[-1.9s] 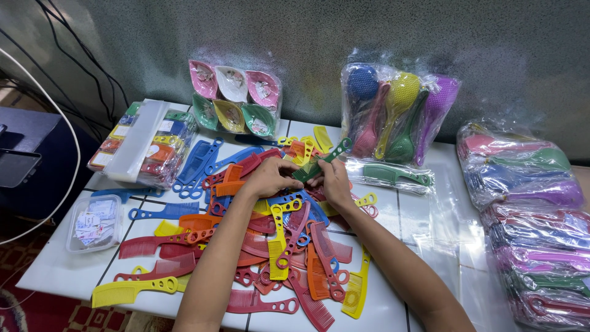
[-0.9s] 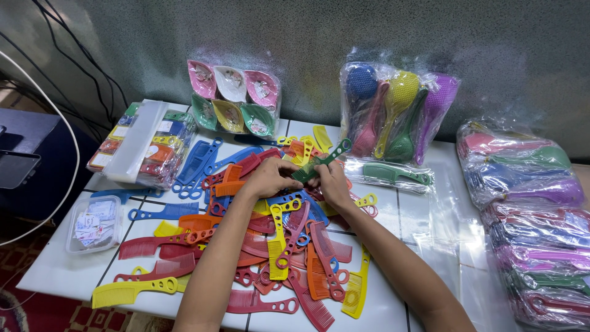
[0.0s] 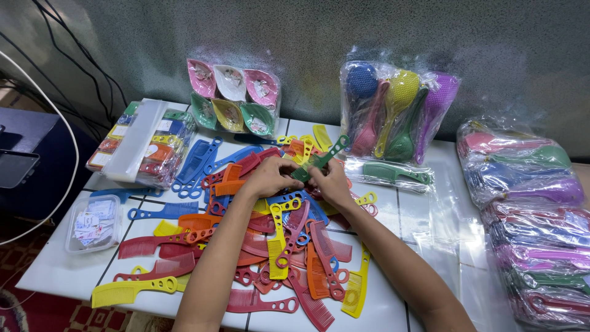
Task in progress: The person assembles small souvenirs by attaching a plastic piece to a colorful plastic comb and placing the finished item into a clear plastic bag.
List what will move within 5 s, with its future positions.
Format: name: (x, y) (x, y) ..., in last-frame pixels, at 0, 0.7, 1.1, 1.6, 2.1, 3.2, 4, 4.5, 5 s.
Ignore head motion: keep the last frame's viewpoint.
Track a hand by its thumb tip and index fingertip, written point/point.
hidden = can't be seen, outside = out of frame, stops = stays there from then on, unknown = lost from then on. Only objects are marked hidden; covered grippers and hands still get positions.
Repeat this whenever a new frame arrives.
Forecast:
green plastic comb: (320, 160) (331, 150) (300, 153) (296, 152) (296, 154) (297, 155) (293, 154) (298, 157) (299, 157)
left hand: (302, 188)/(302, 172) (305, 184)/(303, 171) (305, 168)/(300, 170) (297, 166)/(298, 159) (294, 160)/(297, 156) stops
right hand: (308, 167)/(310, 168) (319, 158)/(317, 150) (300, 178)/(305, 168) (306, 178)/(305, 167) (307, 181)/(304, 168) (302, 167)/(304, 167) (302, 176)/(302, 168) (301, 170)/(303, 174) (301, 175)/(303, 173)

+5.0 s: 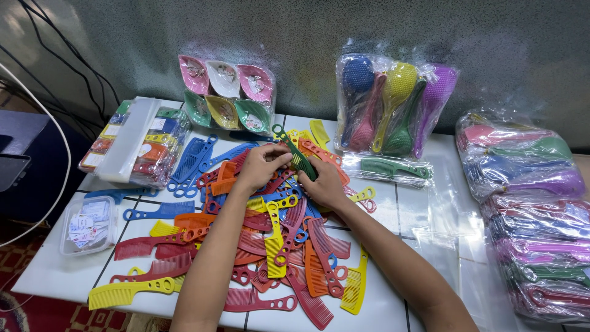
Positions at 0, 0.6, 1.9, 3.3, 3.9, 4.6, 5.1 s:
left hand: (290, 155)/(291, 150) (287, 159)/(292, 152) (290, 154)/(292, 149) (288, 143)/(289, 149) (288, 139)/(291, 146) (287, 141)/(285, 134) (269, 124)/(265, 117)
right hand: (299, 171)/(300, 168) (298, 173)/(300, 168) (301, 161)/(299, 157) (308, 167)/(301, 163) (309, 167)/(300, 163) (305, 168)/(299, 156) (308, 170)/(305, 155)

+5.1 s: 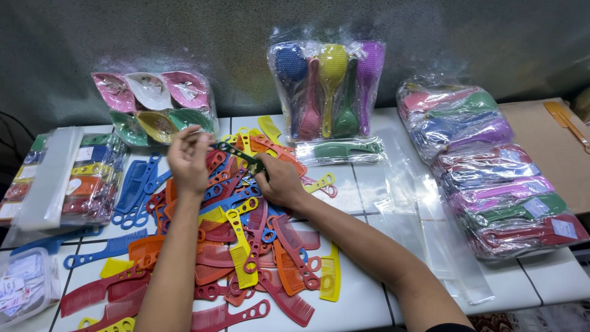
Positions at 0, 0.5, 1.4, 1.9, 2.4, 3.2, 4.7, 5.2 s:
green plastic comb: (240, 155) (238, 162) (236, 164) (247, 154) (243, 141) (244, 149) (254, 142) (243, 153)
clear plastic bag: hidden hidden (413, 186) (359, 127) (229, 155) (223, 157) (228, 159) (228, 163)
left hand: (206, 134)/(200, 127) (383, 190)/(387, 181) (401, 163)/(405, 164) (344, 133)/(353, 125) (231, 165)/(221, 151) (217, 161)/(218, 162) (228, 169)/(215, 150) (236, 169)/(213, 161)
right hand: (260, 172)/(253, 157) (257, 176)/(248, 160) (256, 178)/(247, 163) (256, 172)/(250, 156) (249, 158)/(239, 156) (243, 165)/(243, 162) (260, 147)/(256, 143) (246, 160)/(252, 161)

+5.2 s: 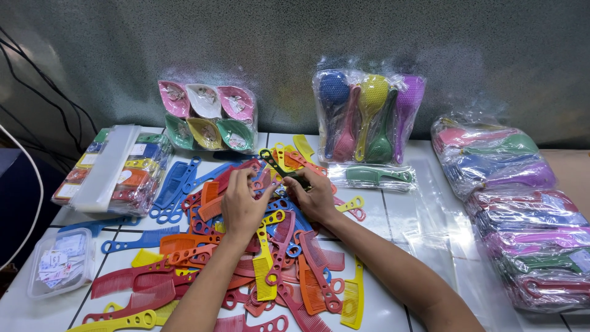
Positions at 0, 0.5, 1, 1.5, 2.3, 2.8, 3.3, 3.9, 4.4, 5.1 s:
green plastic comb: (282, 171) (271, 178) (259, 173) (268, 174) (259, 168) (258, 167) (261, 167) (264, 166) stops
left hand: (274, 185)/(255, 175) (260, 174)/(254, 170) (248, 170)/(241, 170) (269, 177)/(257, 173) (259, 173)/(251, 168) (258, 177)/(254, 172) (260, 175)/(255, 171) (280, 190)/(257, 169) (260, 177)/(258, 170) (263, 178)/(265, 171)
right hand: (284, 178)/(289, 179) (279, 184)/(283, 184) (283, 179)/(286, 181) (286, 178)/(284, 175) (282, 183)/(276, 169) (283, 184)/(276, 170) (283, 183)/(279, 170) (288, 182)/(280, 166) (285, 182)/(279, 167) (281, 181)/(286, 164)

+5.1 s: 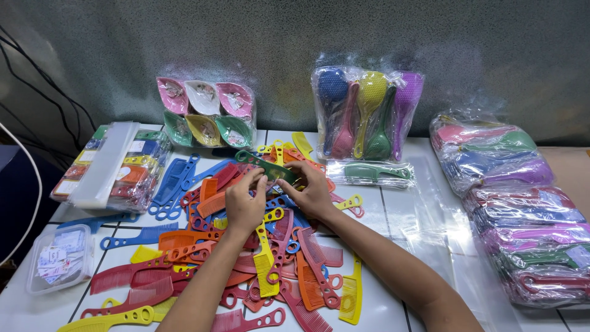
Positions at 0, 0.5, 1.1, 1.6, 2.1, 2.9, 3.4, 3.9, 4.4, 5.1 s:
green plastic comb: (267, 167) (271, 169) (265, 171) (275, 166) (279, 165) (297, 179) (296, 171) (297, 170) (282, 177) (275, 178)
clear plastic bag: (265, 181) (264, 182) (259, 176) (263, 176) (260, 173) (258, 176) (266, 174) (263, 174) (231, 154) (220, 160)
left hand: (263, 177)/(265, 170) (264, 178)/(266, 172) (244, 167)/(238, 160) (266, 183)/(246, 161) (251, 180)/(251, 165) (239, 165)/(243, 154) (277, 188)/(265, 157) (281, 193)/(264, 163) (257, 175)/(249, 161) (244, 163)/(237, 162)
right hand: (281, 180)/(285, 163) (278, 183)/(280, 166) (289, 183)/(279, 166) (291, 176)/(290, 163) (284, 179)/(292, 161) (274, 190)/(282, 178) (285, 180)/(287, 176) (285, 177)/(288, 171) (276, 182)/(276, 175) (276, 187)/(283, 166)

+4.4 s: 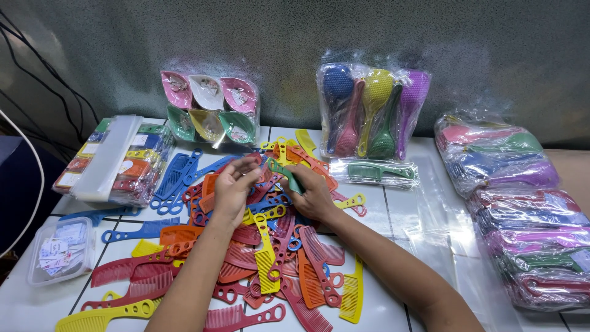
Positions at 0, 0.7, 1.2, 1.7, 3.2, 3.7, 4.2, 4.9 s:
green plastic comb: (286, 174) (279, 175) (281, 173) (278, 171) (262, 166) (259, 161) (256, 162) (252, 157)
clear plastic bag: (235, 150) (224, 156) (222, 158) (227, 157) (237, 159) (240, 155) (240, 156) (240, 150)
left hand: (261, 172)/(253, 158) (248, 160)/(241, 159) (243, 159)/(238, 159) (255, 162)/(246, 163) (269, 170)/(259, 167) (251, 161)/(251, 160) (264, 169)/(252, 162) (266, 170)/(255, 159)
right hand: (279, 180)/(280, 172) (279, 185)/(287, 163) (279, 177)/(292, 171) (278, 178)/(291, 173) (281, 183)/(282, 162) (280, 181)/(281, 161) (280, 182)/(285, 155) (280, 179)/(282, 167)

